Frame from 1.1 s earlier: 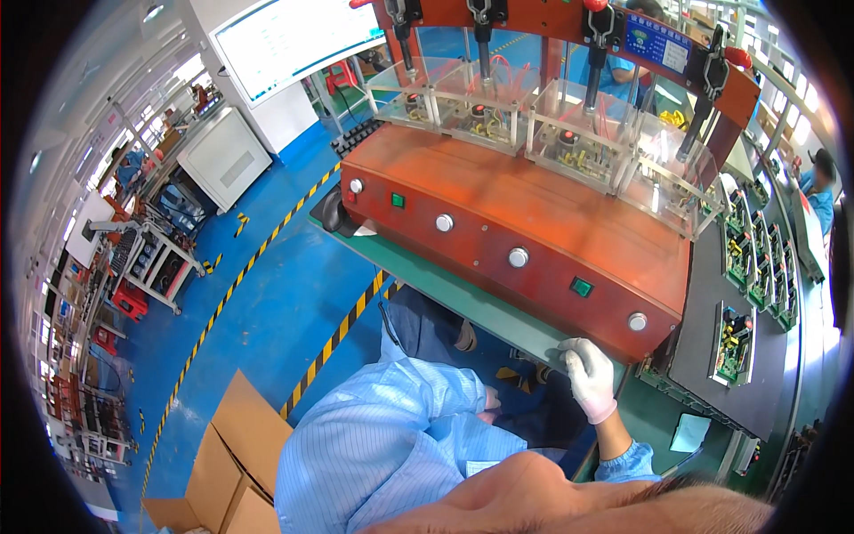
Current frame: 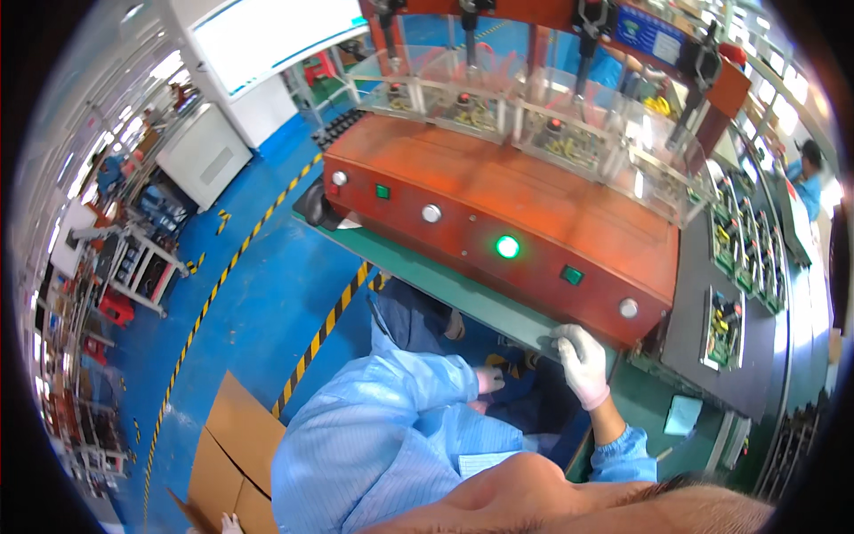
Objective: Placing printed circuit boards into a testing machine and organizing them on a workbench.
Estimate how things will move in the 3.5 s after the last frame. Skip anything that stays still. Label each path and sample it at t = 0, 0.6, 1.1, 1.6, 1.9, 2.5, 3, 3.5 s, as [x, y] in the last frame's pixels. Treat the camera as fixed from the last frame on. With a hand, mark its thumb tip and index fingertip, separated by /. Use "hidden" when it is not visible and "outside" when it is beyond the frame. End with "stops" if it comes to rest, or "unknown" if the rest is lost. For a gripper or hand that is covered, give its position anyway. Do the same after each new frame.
green circuit board in metal tray: [567, 142] [567, 142] [567, 142] [558, 145] [540, 176] [655, 390] [643, 460] [643, 460]
green circuit board in metal tray: [722, 328] [722, 328] [722, 328] [722, 328] [722, 328] [722, 328] [722, 328] [654, 280]
red-handled toggle clamp: [592, 16] [612, 28] [629, 39] [606, 32] [603, 49] hidden hidden hidden
left hand: [500, 389]/[496, 384] [568, 284]/[588, 244] [588, 278]/[604, 237] [568, 215]/[567, 188] [555, 276]/[560, 247] [522, 436]/[548, 407] [575, 445]/[585, 424] [541, 351]/[583, 318]
right hand: [561, 343]/[553, 335] [603, 139]/[614, 96] outside outside [549, 188]/[569, 177] [646, 407]/[670, 404] [703, 408]/[714, 409] [706, 303]/[695, 304]

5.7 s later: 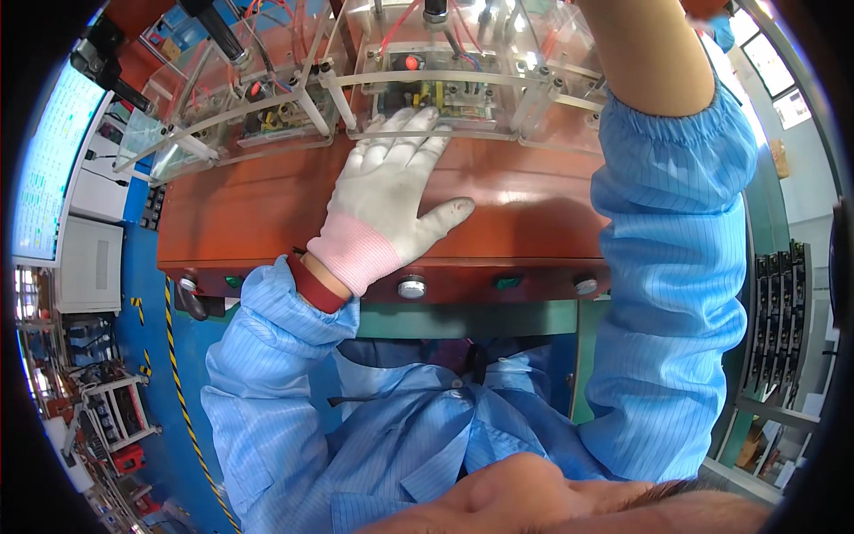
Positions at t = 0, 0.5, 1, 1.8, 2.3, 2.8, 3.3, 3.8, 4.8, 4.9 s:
left hand: [458, 201]/[437, 130] [458, 197]/[439, 127] [502, 262]/[512, 188] [481, 338]/[501, 314] [446, 333]/[482, 292] [468, 315]/[485, 289] [480, 306]/[499, 295] [456, 316]/[494, 286] [461, 330]/[484, 292] [465, 328]/[489, 289]

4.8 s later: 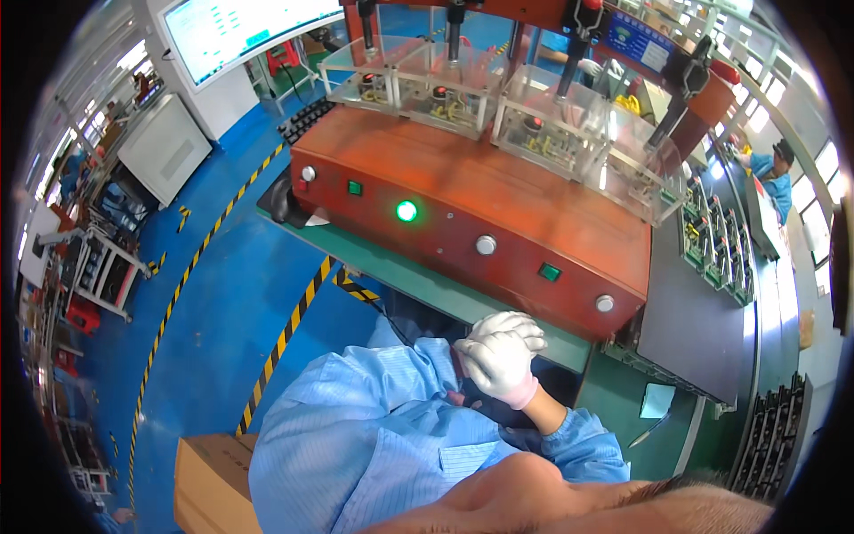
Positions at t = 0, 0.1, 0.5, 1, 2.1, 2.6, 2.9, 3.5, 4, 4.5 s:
green circuit board in metal tray: [446, 107] [446, 107] [446, 107] [446, 107] [446, 107] [455, 116] [412, 139] [585, 217] [614, 438] [617, 431]
red-handled toggle clamp: [456, 9] [456, 9] [456, 9] [456, 9] outside outside outside stops
left hand: [490, 338]/[519, 319] [494, 338]/[523, 320] [495, 332]/[522, 320] [486, 308]/[492, 278] [371, 195]/[370, 158] [463, 165]/[460, 144] [448, 213]/[448, 186] [425, 296]/[440, 278] [480, 328]/[492, 314] [464, 343]/[480, 330]
right hand: [469, 354]/[463, 342] [470, 356]/[465, 343] [471, 353]/[464, 340] [487, 275]/[469, 249] outside outside [417, 132]/[439, 133] [599, 264]/[632, 225] [615, 445]/[628, 445] [712, 254]/[716, 260]

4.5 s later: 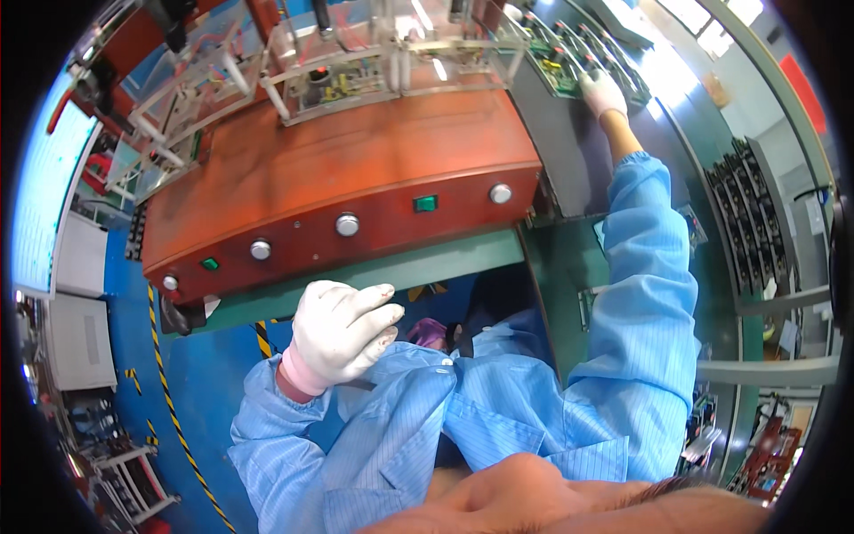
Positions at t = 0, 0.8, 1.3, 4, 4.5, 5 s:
green circuit board in metal tray: [560, 69] [294, 193] [222, 154] [220, 132] stops
left hand: [390, 329]/[394, 308] [341, 280]/[307, 228] [279, 206]/[255, 161] [259, 195]/[254, 155] stops
right hand: [577, 73]/[584, 75] [350, 160]/[350, 148] [295, 182]/[278, 166] unknown

